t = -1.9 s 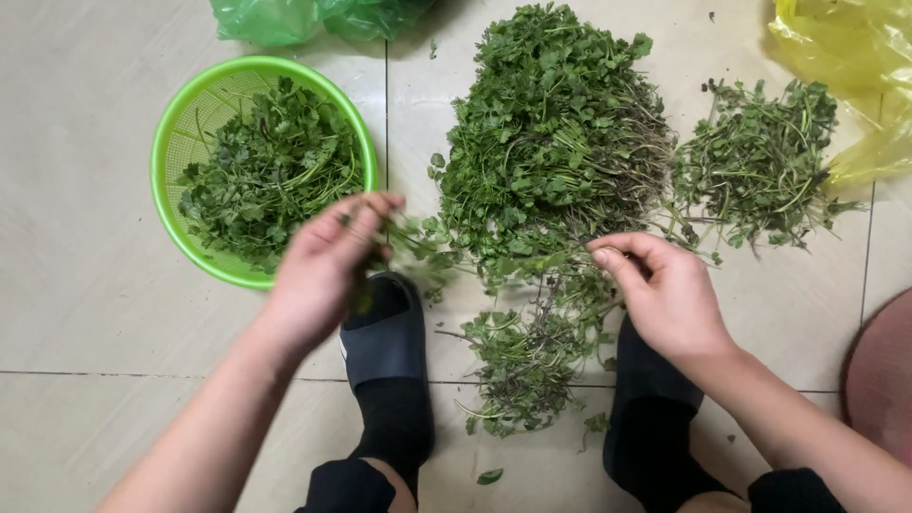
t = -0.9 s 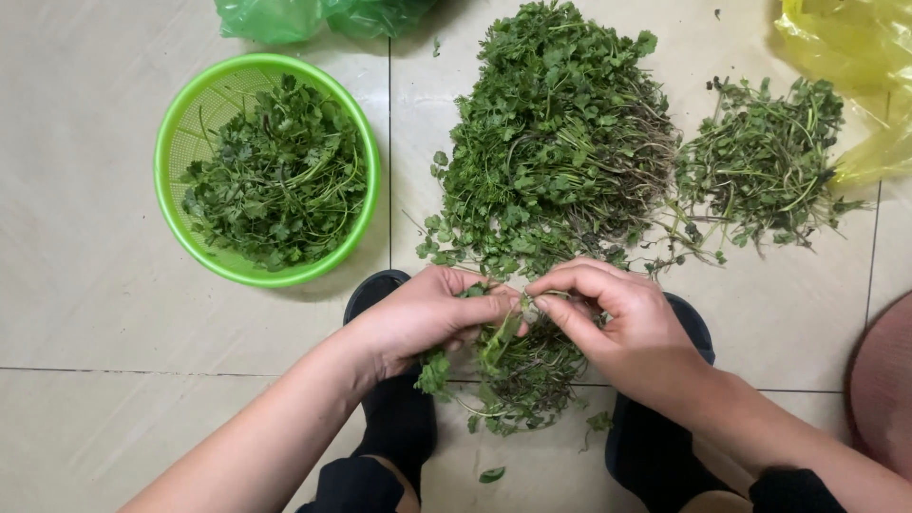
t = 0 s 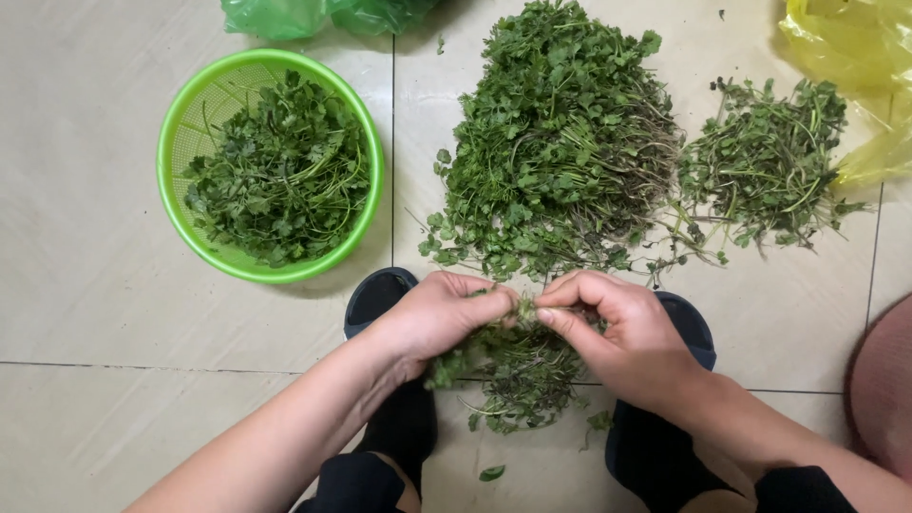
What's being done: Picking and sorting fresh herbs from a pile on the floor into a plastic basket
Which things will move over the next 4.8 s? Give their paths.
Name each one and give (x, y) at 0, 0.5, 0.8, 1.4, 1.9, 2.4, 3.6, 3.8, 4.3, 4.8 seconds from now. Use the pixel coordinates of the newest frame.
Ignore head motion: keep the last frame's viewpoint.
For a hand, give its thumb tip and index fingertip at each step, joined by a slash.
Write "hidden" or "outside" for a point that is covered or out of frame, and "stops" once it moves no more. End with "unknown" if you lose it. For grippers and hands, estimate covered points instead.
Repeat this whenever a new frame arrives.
leafy herb sprig: (482, 342) (345, 268) (282, 162) hidden hidden hidden hidden hidden hidden hidden
leafy herb sprig: hidden hidden hidden (546, 250) (528, 239) (517, 257) (540, 286) hidden hidden hidden
left hand: (506, 304)/(510, 318) (391, 219)/(387, 222) (301, 179)/(277, 121) (416, 237)/(413, 192) (476, 267)/(491, 260) (506, 276)/(516, 244) (532, 292)/(518, 303) (479, 273)/(475, 281) (321, 198)/(284, 113) (499, 273)/(504, 270)
right hand: (544, 314)/(538, 315) (576, 354)/(563, 351) (554, 336)/(531, 304) (578, 281)/(576, 272) (567, 300)/(568, 292) (555, 303)/(552, 297) (566, 285)/(551, 291) (580, 297)/(574, 281) (582, 249)/(592, 241) (580, 303)/(575, 304)

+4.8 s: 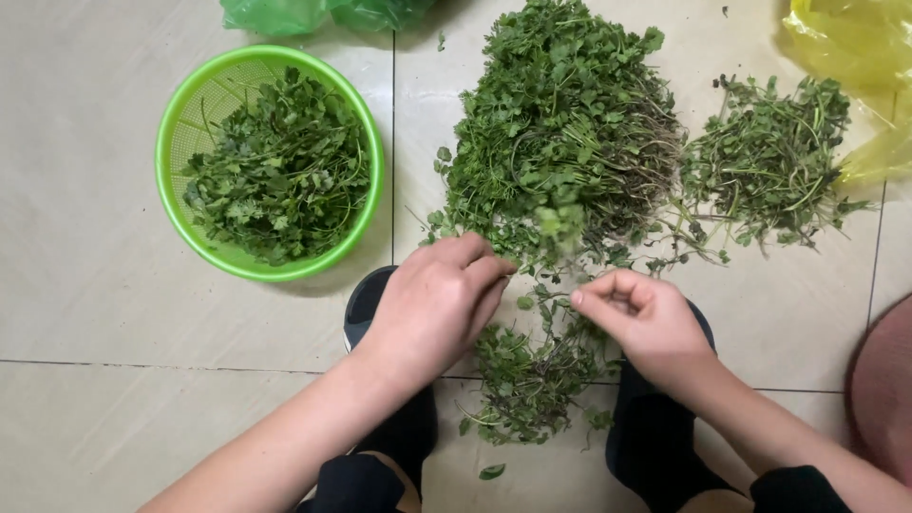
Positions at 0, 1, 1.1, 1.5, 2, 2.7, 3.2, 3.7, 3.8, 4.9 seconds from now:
small herb sprig: (556, 242) (529, 301) (526, 301) (504, 329) (346, 245) (375, 303) (430, 343) hidden hidden hidden
leafy herb sprig: hidden hidden hidden hidden hidden (509, 243) (512, 267) (499, 314) (490, 317) (440, 350)
left hand: (499, 275)/(503, 271) (517, 316)/(518, 299) (516, 316)/(521, 307) (510, 294)/(523, 285) (338, 171)/(347, 171) (409, 212)/(424, 207) (462, 279)/(478, 281) (494, 291)/(495, 289) (485, 294)/(490, 289) (452, 326)/(466, 346)
right hand: (580, 305)/(575, 305) (563, 332)/(566, 338) (563, 334)/(563, 337) (553, 314)/(557, 320) (583, 309)/(575, 315) (521, 260)/(522, 221) (534, 298)/(536, 287) (517, 346)/(500, 326) (537, 332)/(515, 322) (599, 258)/(592, 242)

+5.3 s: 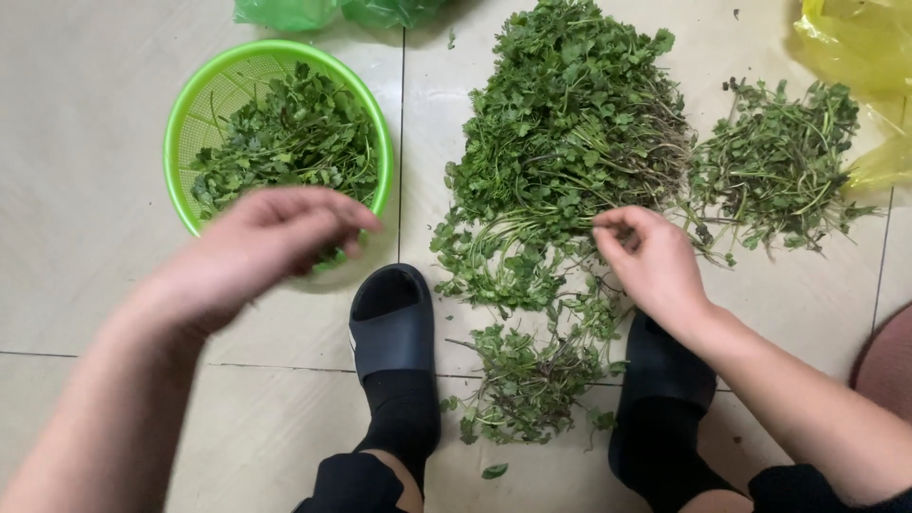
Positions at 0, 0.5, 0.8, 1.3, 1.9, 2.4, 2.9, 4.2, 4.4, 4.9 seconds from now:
thin-stemmed herb sprig: hidden (506, 261) (488, 288) (504, 336) (495, 318) (480, 306) (290, 212) hidden hidden hidden
left hand: (345, 224)/(372, 232) (419, 205)/(423, 197) (489, 241)/(488, 238) (511, 287)/(517, 292) (504, 301)/(510, 302) (487, 280)/(495, 274) (281, 147)/(296, 146) (340, 206)/(341, 195) (473, 369)/(485, 336) (447, 317)/(449, 287)
right hand: (603, 238)/(598, 227) (531, 245)/(531, 236) (519, 294)/(512, 290) (531, 284)/(522, 275) (550, 279)/(546, 274) (545, 284)/(540, 280) (550, 395)/(546, 322) (567, 378)/(562, 326) (571, 348)/(574, 312) (589, 243)/(586, 220)

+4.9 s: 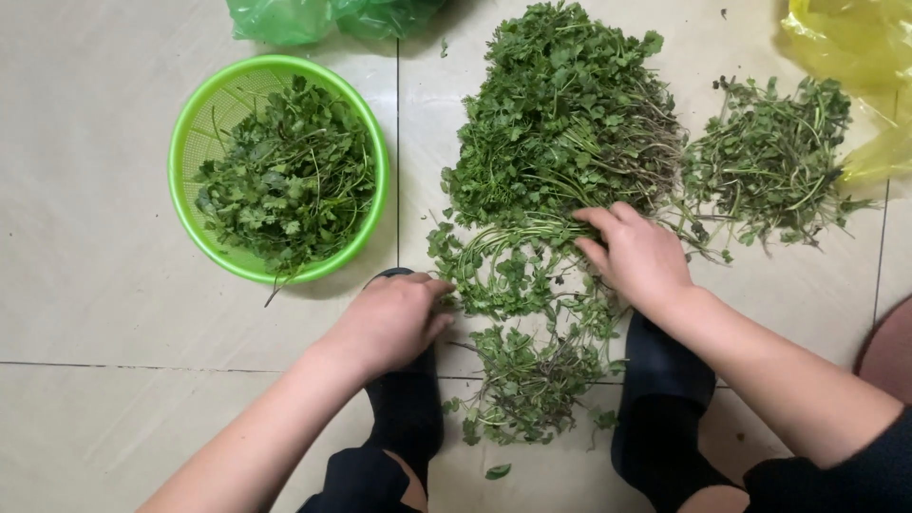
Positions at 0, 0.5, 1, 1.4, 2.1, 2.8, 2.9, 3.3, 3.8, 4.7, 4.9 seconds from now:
long-stemmed herb bunch: (510, 239) (499, 245) (491, 246) (495, 254) (459, 257) (383, 261) (362, 269) (388, 257) (425, 252) (399, 255) (397, 249)
left hand: (444, 319)/(446, 289) (499, 297)/(495, 282) (476, 251)/(486, 234) (491, 235)/(499, 228) (464, 215)/(479, 208) (464, 204)/(474, 187) (456, 199)/(470, 190) (437, 202)/(445, 189) (460, 221)/(463, 216) (507, 211)/(514, 189) (523, 214)/(532, 198)
right hand: (583, 244)/(580, 221) (592, 251)/(597, 241) (600, 233)/(601, 229) (604, 240)/(602, 232) (606, 243)/(608, 231) (615, 162)/(597, 144) (562, 205)/(548, 174) (552, 223)/(565, 207) (586, 209)/(586, 200) (586, 198)/(582, 188) (581, 204)/(576, 190)

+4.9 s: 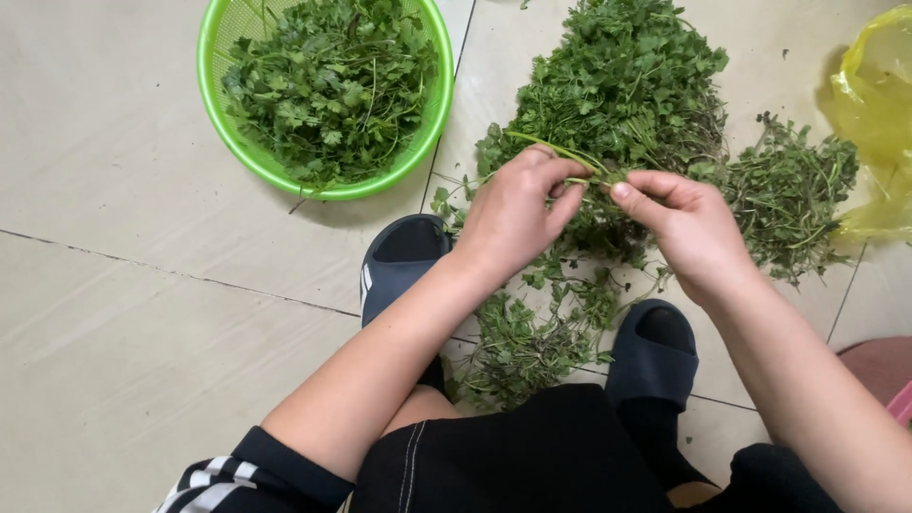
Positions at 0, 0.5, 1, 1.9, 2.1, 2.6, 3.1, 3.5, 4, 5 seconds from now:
long-stemmed herb bunch: (570, 171) (564, 173) (580, 183) (591, 209) (583, 206) (554, 186) (570, 202) (581, 212) (584, 202) (564, 155)
herb stalk with root end: hidden hidden (643, 122) (635, 126) (644, 125) (637, 349) (564, 354) stops
left hand: (571, 191)/(580, 178) (574, 195)/(578, 180) (521, 142)/(536, 142) (565, 221)/(577, 196) (560, 210)/(563, 203) (530, 196)/(546, 180) (547, 204)/(559, 196) (572, 216)/(585, 203) (568, 180)/(583, 178) (515, 126)/(525, 118)
right hand: (622, 196)/(614, 182) (616, 203)/(608, 191) (660, 178)/(639, 182) (655, 186)/(636, 187) (665, 174)/(647, 181) (729, 370)/(673, 328) (618, 227)/(608, 197) (608, 228)/(610, 226) (613, 223)/(617, 221) (639, 223)/(637, 222)

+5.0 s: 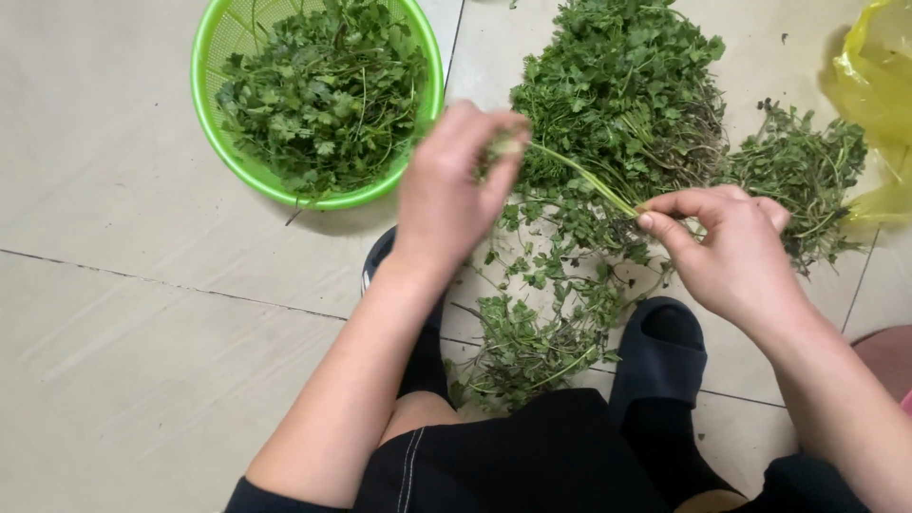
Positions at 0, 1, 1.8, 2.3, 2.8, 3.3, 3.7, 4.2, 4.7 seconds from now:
long-stemmed herb bunch: (563, 160) (574, 184) (567, 200) (558, 209) (560, 182) (577, 175) (592, 150) (593, 191) (643, 184)
left hand: (510, 134)/(520, 127) (558, 200)/(562, 185) (544, 220)/(535, 201) (529, 225)/(523, 203) (512, 209)/(511, 202) (506, 211)/(508, 184) (419, 97)/(431, 86) (421, 146)/(441, 132) (563, 196)/(571, 191)
right hand: (644, 223)/(643, 222) (640, 217)/(642, 215) (645, 224)/(646, 228) (626, 240)/(630, 242) (674, 216)/(677, 224) (695, 207)/(698, 207) (728, 220)/(731, 208) (713, 258)/(708, 243) (757, 250)/(748, 230)

